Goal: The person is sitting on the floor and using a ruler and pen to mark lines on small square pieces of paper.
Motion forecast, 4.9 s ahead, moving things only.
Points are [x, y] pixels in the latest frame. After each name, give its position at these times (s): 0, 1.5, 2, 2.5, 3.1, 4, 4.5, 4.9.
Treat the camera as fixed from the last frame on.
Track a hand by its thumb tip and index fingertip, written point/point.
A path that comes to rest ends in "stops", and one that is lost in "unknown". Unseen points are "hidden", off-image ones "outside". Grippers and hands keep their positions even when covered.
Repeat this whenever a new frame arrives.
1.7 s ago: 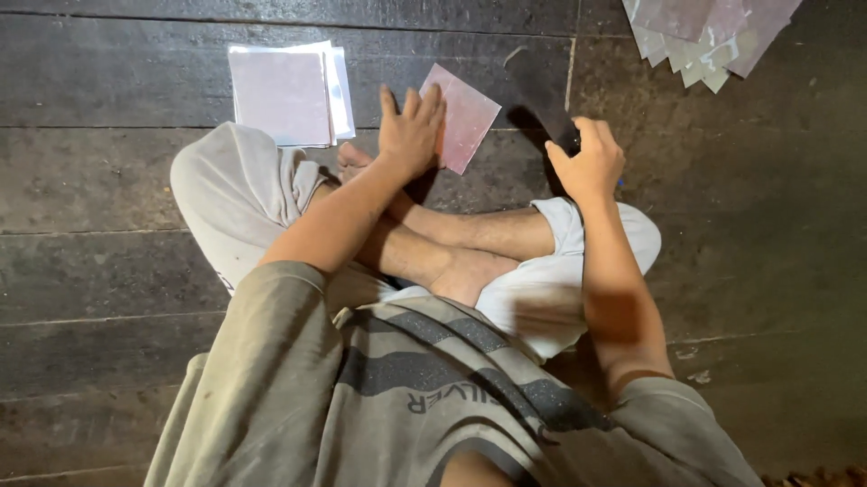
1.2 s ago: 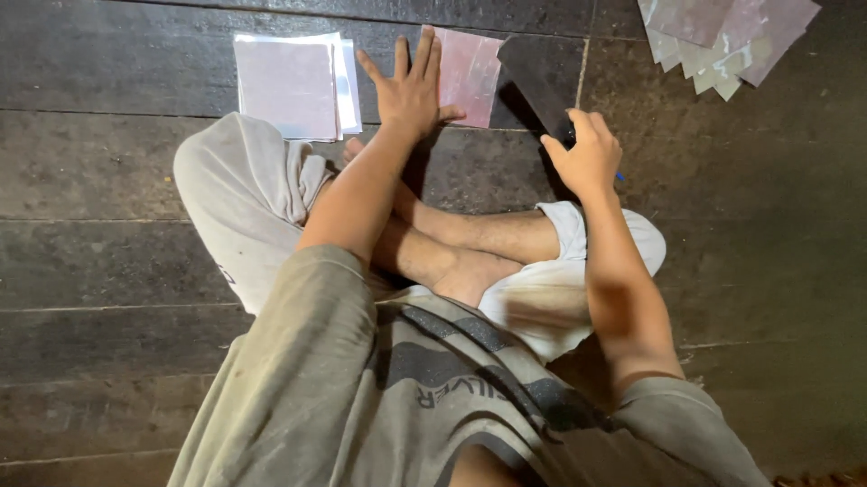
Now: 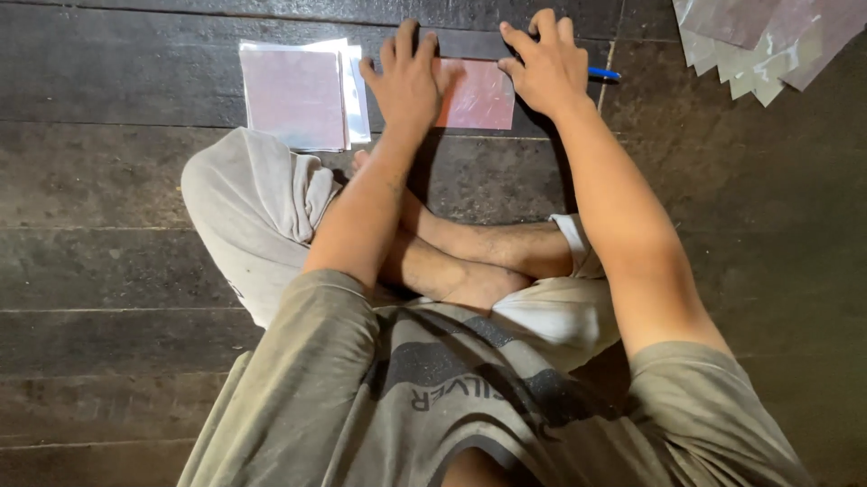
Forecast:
dark metal ruler: [490, 45] [490, 53] [519, 143] [569, 128] [560, 117] [478, 45] [487, 48] [492, 49]
blue pen: [574, 69] [607, 97] [584, 149] [617, 161] [601, 148] [557, 62] [530, 66] [485, 76]
pink square sheet: [474, 84] [474, 84] [474, 84] [458, 118] [468, 83] [475, 88] stops
left hand: [456, 64]/[428, 35] [444, 71]/[433, 28] [492, 157]/[487, 137] [445, 135]/[436, 113] [488, 119]/[443, 52] [448, 61]/[441, 46] [443, 50]/[432, 17] [445, 48]/[432, 33]
right hand: [504, 59]/[505, 30] [605, 86]/[621, 77] [545, 152]/[545, 125] [581, 151]/[592, 122] [567, 141]/[586, 109] [512, 61]/[513, 36] [528, 50]/[523, 63] [478, 71]/[487, 79]

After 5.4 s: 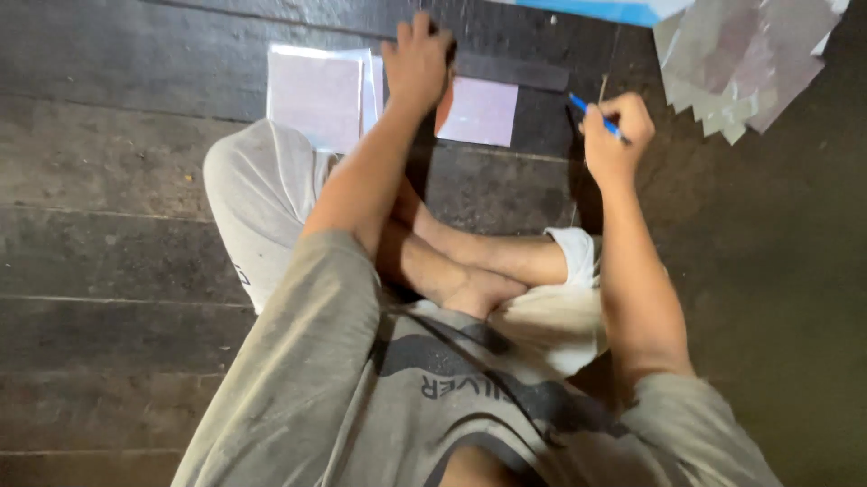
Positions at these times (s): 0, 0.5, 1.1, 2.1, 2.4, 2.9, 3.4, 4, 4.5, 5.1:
dark metal ruler: [488, 69] [553, 187] [593, 168] [559, 58] [534, 61] [519, 36] [520, 44] [480, 47] [472, 46] [527, 102]
blue pen: [600, 119] [589, 161] [608, 179] [584, 125] [578, 124] [553, 87] [558, 79] [507, 86] [482, 74] [617, 124]
pink square sheet: [478, 103] [478, 103] [453, 128] [469, 89] stops
left hand: [444, 61]/[444, 42] [491, 157]/[489, 128] [442, 144]/[458, 113] [486, 131]/[461, 62] [487, 135]/[451, 59] [488, 139]/[438, 57] [437, 52]/[433, 38] [443, 55]/[423, 27] [445, 52]/[424, 35] [455, 92]/[440, 47]
right hand: [596, 111]/[603, 119] [545, 157]/[545, 128] [569, 165]/[584, 141] [545, 115]/[563, 78] [534, 115]/[547, 68] [500, 80]/[499, 58] [503, 72]/[501, 43] [507, 79]/[530, 84] [481, 71]/[493, 77] [634, 109]/[636, 93]

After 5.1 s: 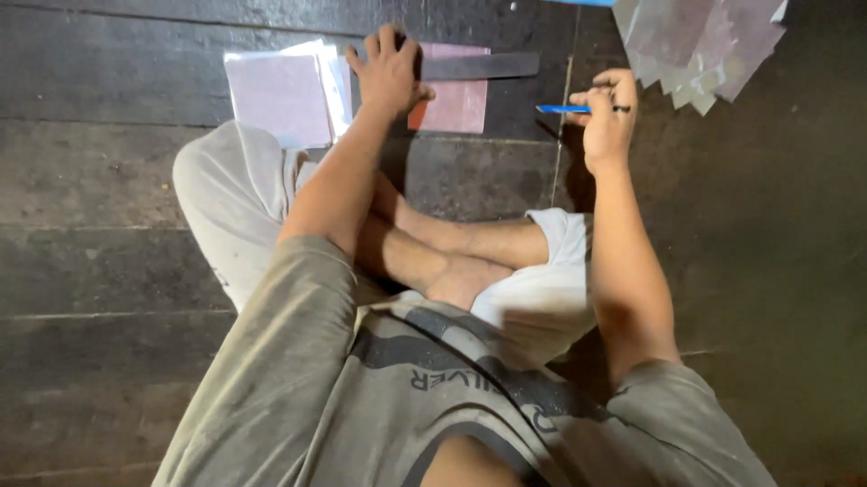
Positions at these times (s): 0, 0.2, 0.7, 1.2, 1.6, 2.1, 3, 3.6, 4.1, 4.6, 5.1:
dark metal ruler: [461, 68] [501, 135] [531, 198] [531, 198] [531, 198] [518, 192] [534, 128] [485, 89] [466, 95] [443, 50] [440, 57]
blue pen: [583, 110] [568, 145] [511, 146] [554, 171] [592, 159] [571, 177] [588, 160] [563, 147] [561, 133] [532, 98] [546, 44]
pink square sheet: [450, 88] [450, 88] [462, 103] [498, 116] [651, 59] stops
pink square sheet: [279, 101] [279, 101] [279, 101] [279, 101] [297, 115] [282, 112] [434, 93] [440, 107] stops
left hand: [429, 90]/[411, 48] [436, 118]/[440, 113] [445, 103]/[414, 78] [434, 101]/[431, 90] [331, 110]/[264, 70] [289, 104]/[236, 72] [433, 117]/[413, 61] [451, 132]/[436, 86] [460, 120]/[422, 67] [464, 121]/[406, 78] [411, 72]/[392, 45]
right hand: [597, 94]/[598, 79] [575, 110]/[564, 101] [486, 125]/[507, 95] [539, 132]/[541, 132] [561, 170]/[570, 130] [521, 188]/[530, 163] [553, 150]/[574, 136] [523, 134]/[540, 116] [517, 125]/[527, 103] [475, 89]/[477, 67] [510, 43]/[521, 49]

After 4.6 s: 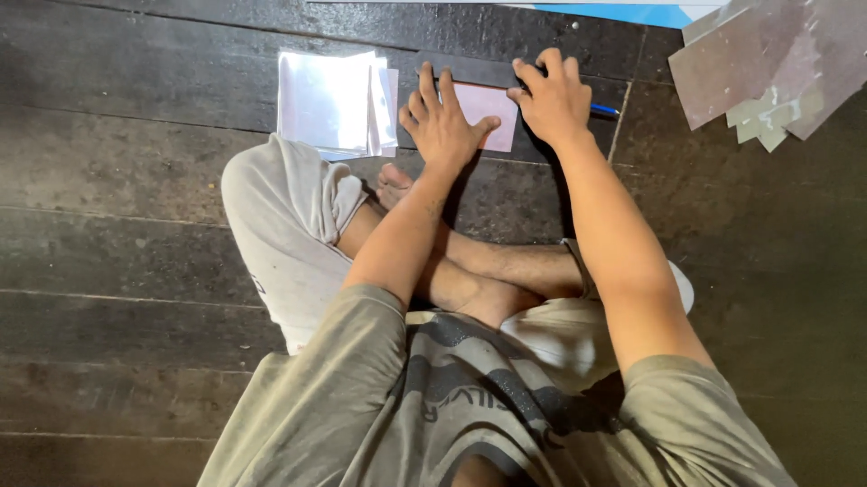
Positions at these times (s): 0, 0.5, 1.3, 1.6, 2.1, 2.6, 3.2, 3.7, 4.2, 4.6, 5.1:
dark metal ruler: [496, 74] [486, 69] [473, 79] [482, 84] [527, 154] [603, 207] [566, 185] [493, 93] [475, 54] [471, 75] [467, 77]
blue pen: [574, 103] [597, 48] [483, 94] [571, 104] [592, 152] [636, 187] [610, 169] [566, 122] [556, 98] [568, 52] [491, 90]
left hand: [498, 121]/[442, 73] [448, 66]/[430, 37] [444, 65]/[422, 47] [444, 71]/[426, 40] [462, 128]/[464, 101] [463, 154]/[471, 98] [464, 131]/[452, 72] [470, 137]/[430, 62] [468, 113]/[449, 56] [440, 64]/[442, 57] [443, 66]/[437, 51]
right hand: [513, 88]/[518, 65] [558, 44]/[569, 50] [475, 89]/[487, 98] [566, 94]/[576, 103] [540, 159]/[542, 102] [597, 175]/[610, 156] [574, 156]/[591, 127] [525, 119]/[522, 89] [506, 88]/[509, 61] [537, 51]/[542, 55] [482, 88]/[493, 92]

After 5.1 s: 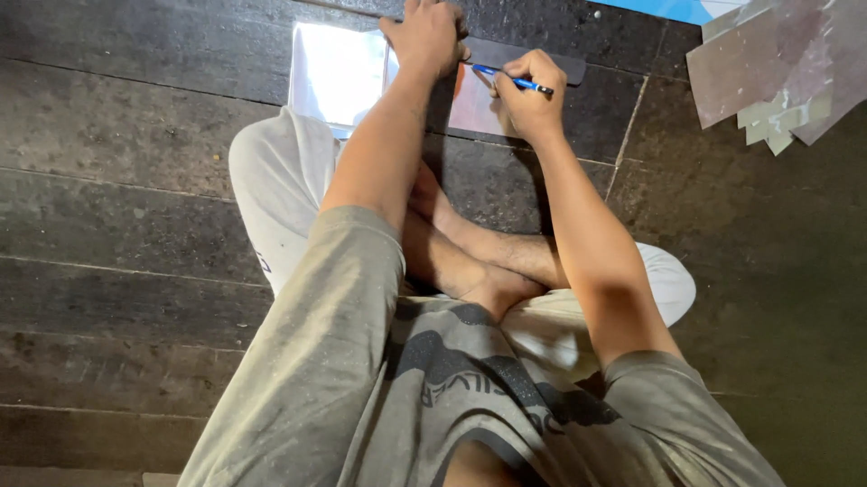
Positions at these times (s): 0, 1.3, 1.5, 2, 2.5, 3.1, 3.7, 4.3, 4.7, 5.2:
dark metal ruler: [503, 57] [528, 135] [572, 100] [591, 91] [577, 72] [526, 66] [515, 32] [501, 28] stops
blue pen: [512, 78] [600, 148] [632, 161] [628, 165] [616, 147] [585, 99] [583, 61] [512, 45] [495, 39] [597, 86]
pink square sheet: [492, 92] [492, 92] [482, 75] [485, 116] [492, 79] [490, 65] stops
left hand: [461, 52]/[456, 36] [497, 132]/[493, 98] [458, 69]/[457, 10] [481, 168]/[496, 109] [505, 123]/[482, 59] [490, 110]/[465, 58] [467, 35]/[458, 19] [456, 26]/[440, 5] [456, 26]/[441, 7] [460, 44]/outside
right hand: [503, 76]/[514, 80] [559, 145]/[563, 115] [595, 143]/[609, 128] [590, 145]/[615, 128] [577, 129]/[600, 107] [547, 92]/[553, 58] [531, 48]/[538, 18] [493, 41]/[502, 46] [481, 34]/[492, 38] [589, 74]/[594, 76]

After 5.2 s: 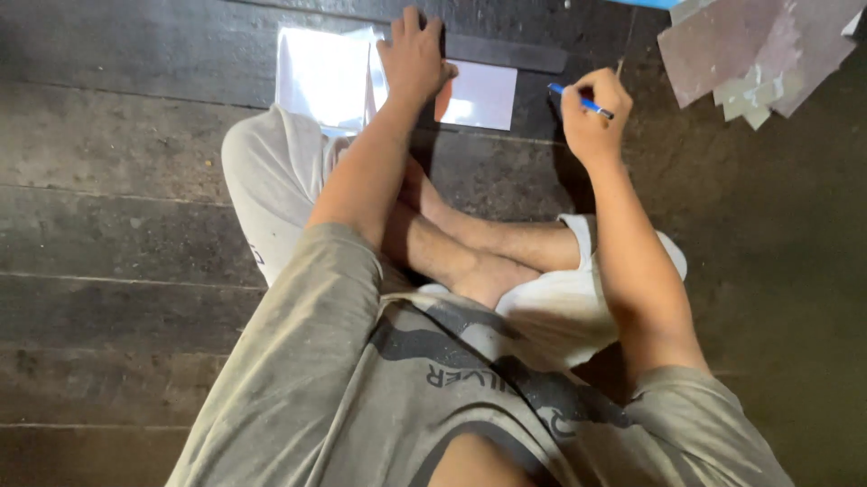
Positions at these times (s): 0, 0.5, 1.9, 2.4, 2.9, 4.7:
dark metal ruler: [485, 50] [524, 137] [544, 75] [503, 62] [496, 46] hidden
blue pen: [581, 101] [578, 147] [581, 122] [558, 84] [557, 71] [625, 94]
pink square sheet: [477, 85] [477, 85] [482, 76] [494, 64] stops
left hand: [449, 66]/[434, 24] [497, 140]/[488, 131] [483, 109]/[466, 67] [485, 115]/[458, 45] [463, 30]/[464, 34] unknown
right hand: [573, 91]/[577, 92] [540, 151]/[542, 124] [553, 113]/[563, 78] [523, 83]/[514, 48] [515, 68]/[513, 27] [617, 88]/[627, 89]

